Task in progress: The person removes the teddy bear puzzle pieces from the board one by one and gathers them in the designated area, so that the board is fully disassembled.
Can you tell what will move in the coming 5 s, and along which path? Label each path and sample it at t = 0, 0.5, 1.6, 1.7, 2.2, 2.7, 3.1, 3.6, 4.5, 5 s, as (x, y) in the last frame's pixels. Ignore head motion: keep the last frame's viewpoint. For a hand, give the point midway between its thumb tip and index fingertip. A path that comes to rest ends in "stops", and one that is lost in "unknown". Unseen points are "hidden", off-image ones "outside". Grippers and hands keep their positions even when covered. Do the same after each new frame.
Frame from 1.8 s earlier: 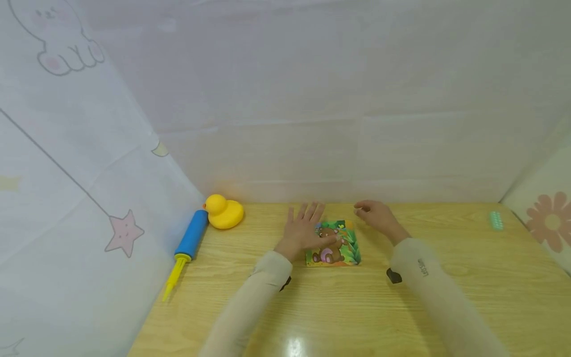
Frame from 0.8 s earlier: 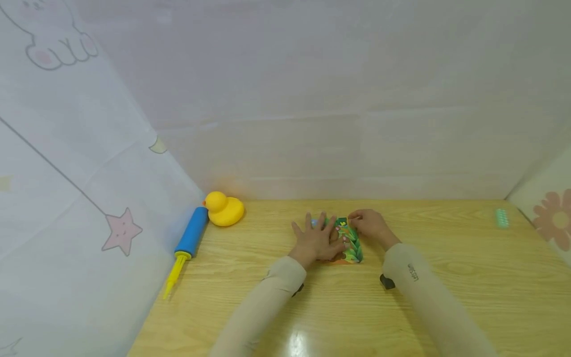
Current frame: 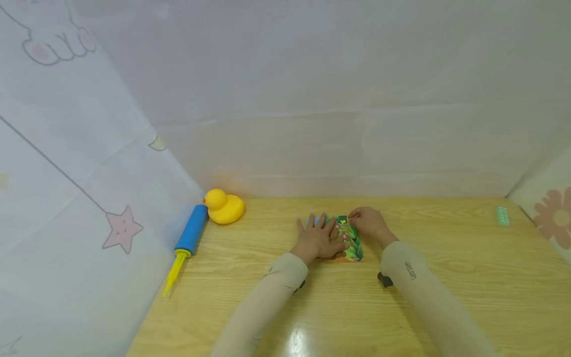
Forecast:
green corner puzzle piece with dark patch: (345, 222) (345, 222) (345, 222) (345, 222) (346, 221) (345, 222) (346, 222) (347, 223) (374, 217) (400, 215)
right hand: (344, 218) (344, 220) (343, 216) (343, 217) (344, 216) (343, 216) (343, 217) (345, 216) (371, 209) (397, 208)

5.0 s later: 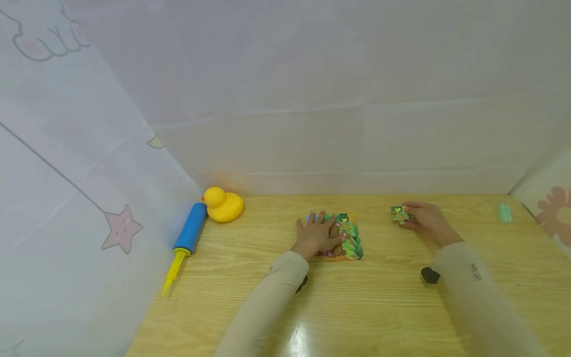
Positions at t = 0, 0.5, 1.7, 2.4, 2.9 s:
green corner puzzle piece with dark patch: (400, 213) (424, 215) (435, 223) (435, 224) hidden
right hand: (397, 206) (423, 209) (439, 210) (441, 206) (413, 201)

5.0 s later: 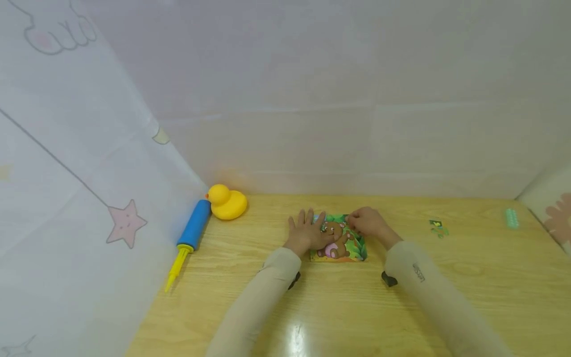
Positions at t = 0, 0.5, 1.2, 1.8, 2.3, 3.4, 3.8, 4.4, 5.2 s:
brown and green bear head puzzle piece: (336, 221) (336, 222) (337, 220) (334, 221) (335, 220) (402, 214) (420, 218) (418, 225) (418, 224)
right hand: (344, 225) (341, 223) (340, 221) (336, 216) (336, 215) (405, 211) (422, 215) stops

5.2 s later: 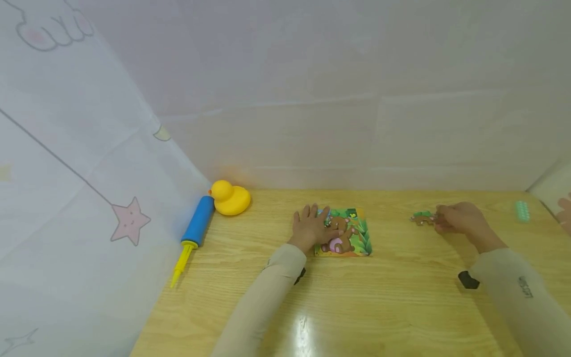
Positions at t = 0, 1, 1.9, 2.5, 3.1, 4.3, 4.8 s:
right hand: (429, 211) (423, 207) (359, 206) (334, 212) (325, 213) (325, 211) (331, 204)

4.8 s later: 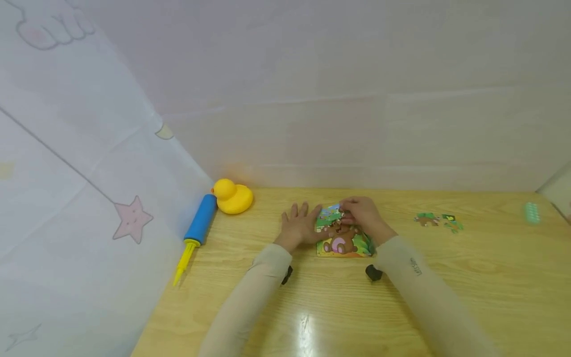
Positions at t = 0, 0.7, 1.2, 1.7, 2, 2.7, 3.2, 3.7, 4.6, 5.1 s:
light blue and green corner puzzle piece: (333, 212) (385, 205) (402, 211) (401, 216) stops
left hand: (319, 218) (331, 220) (340, 224) unknown
right hand: (334, 204) (380, 197) (398, 203) (397, 207) (400, 204) (393, 203) (373, 209) (357, 216) (356, 221) (356, 221)

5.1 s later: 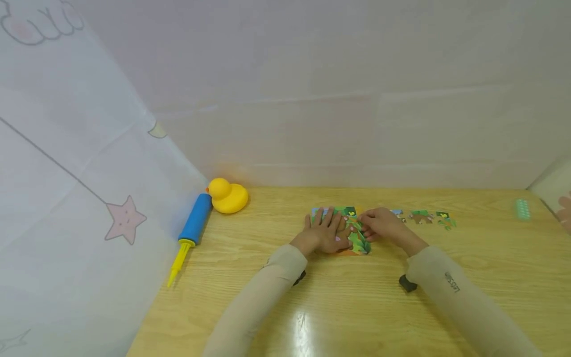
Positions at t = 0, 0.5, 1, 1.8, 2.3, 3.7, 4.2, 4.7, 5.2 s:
leafy edge puzzle piece with bear paw: (356, 226) (356, 226) (356, 227) (355, 224) (354, 224) (385, 220) (407, 223) (423, 225) (438, 229)
right hand: (352, 219) (352, 219) (352, 218) (353, 218) (351, 218) (383, 210) (403, 215) (423, 219) (437, 224)

